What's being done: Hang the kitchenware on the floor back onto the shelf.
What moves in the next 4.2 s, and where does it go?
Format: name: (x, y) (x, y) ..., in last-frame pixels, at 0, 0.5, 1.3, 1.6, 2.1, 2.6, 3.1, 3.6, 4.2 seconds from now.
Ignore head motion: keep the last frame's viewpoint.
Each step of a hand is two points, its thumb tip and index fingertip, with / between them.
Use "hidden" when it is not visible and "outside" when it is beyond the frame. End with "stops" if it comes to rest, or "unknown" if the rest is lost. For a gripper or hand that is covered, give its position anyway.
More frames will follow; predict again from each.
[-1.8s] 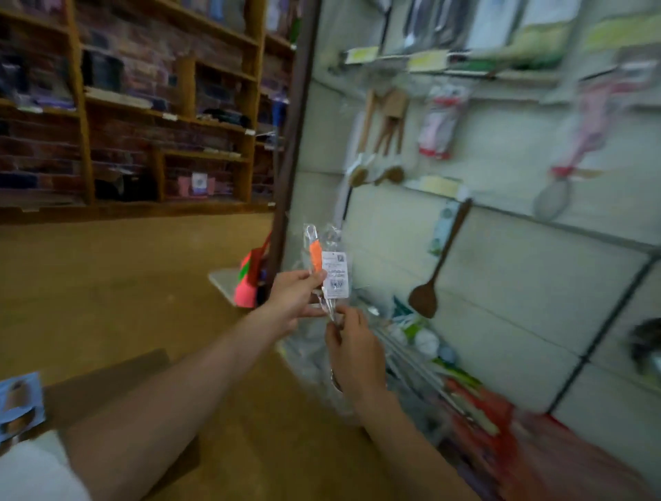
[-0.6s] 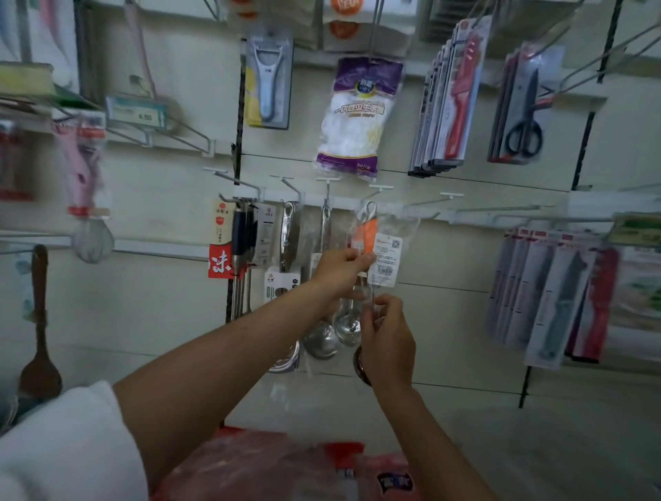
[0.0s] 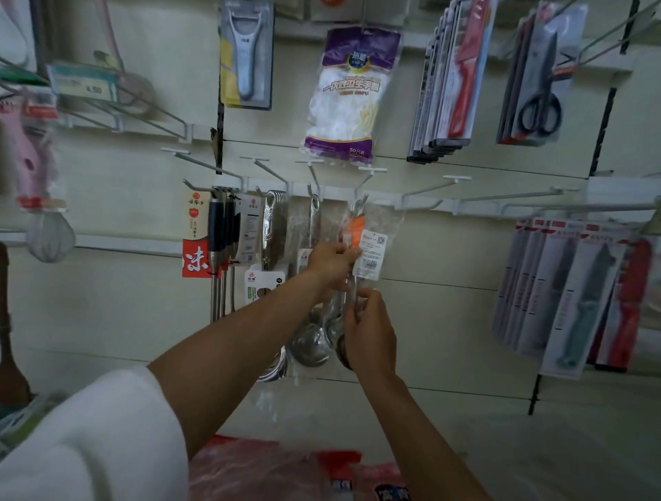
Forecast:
wooden-handled steel spatula with blue card: hidden hidden hidden hidden hidden hidden hidden outside (267, 381)
left hand: (357, 249)/(360, 259) (353, 254)/(349, 258) outside unknown
right hand: (350, 300)/(355, 297) (345, 312)/(363, 291) outside unknown

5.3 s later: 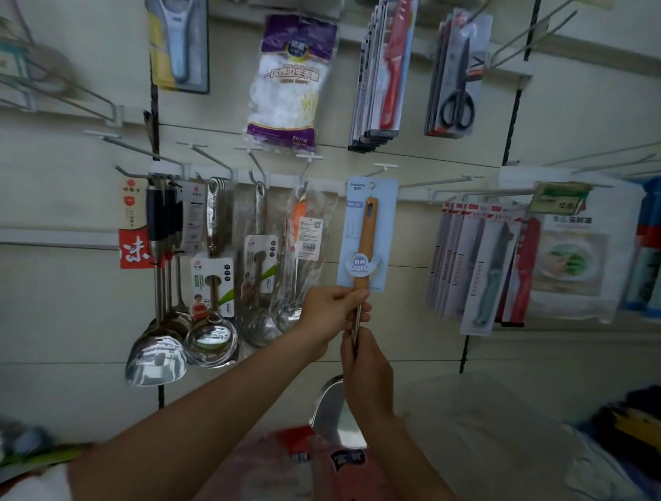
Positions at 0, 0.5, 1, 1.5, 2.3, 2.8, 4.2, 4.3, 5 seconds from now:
wooden-handled steel spatula with blue card: (358, 310) (359, 309) (360, 309) (348, 297) (345, 287) (341, 271) stops
left hand: (365, 293)/(366, 298) (367, 295)/(367, 301) (367, 294)/(368, 300) (354, 283)/(354, 289) (340, 282)/(326, 276) outside unknown
right hand: (346, 336)/(349, 352) (347, 337)/(347, 352) (348, 336)/(349, 350) (340, 318)/(340, 332) (336, 323)/(346, 313) (16, 362)/(58, 332) unknown

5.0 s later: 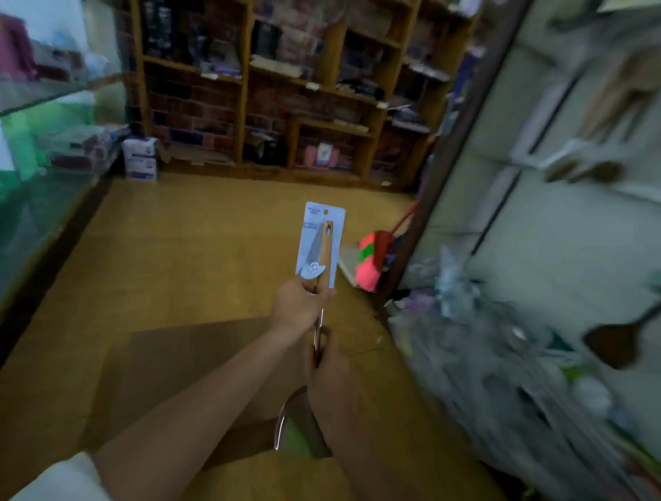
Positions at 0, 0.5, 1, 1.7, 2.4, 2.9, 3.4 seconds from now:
wooden-handled steel spatula with blue card: (319, 320) outside hidden hidden hidden hidden hidden
left hand: (335, 291)/(320, 305) outside unknown
right hand: (310, 342)/(316, 335) outside unknown

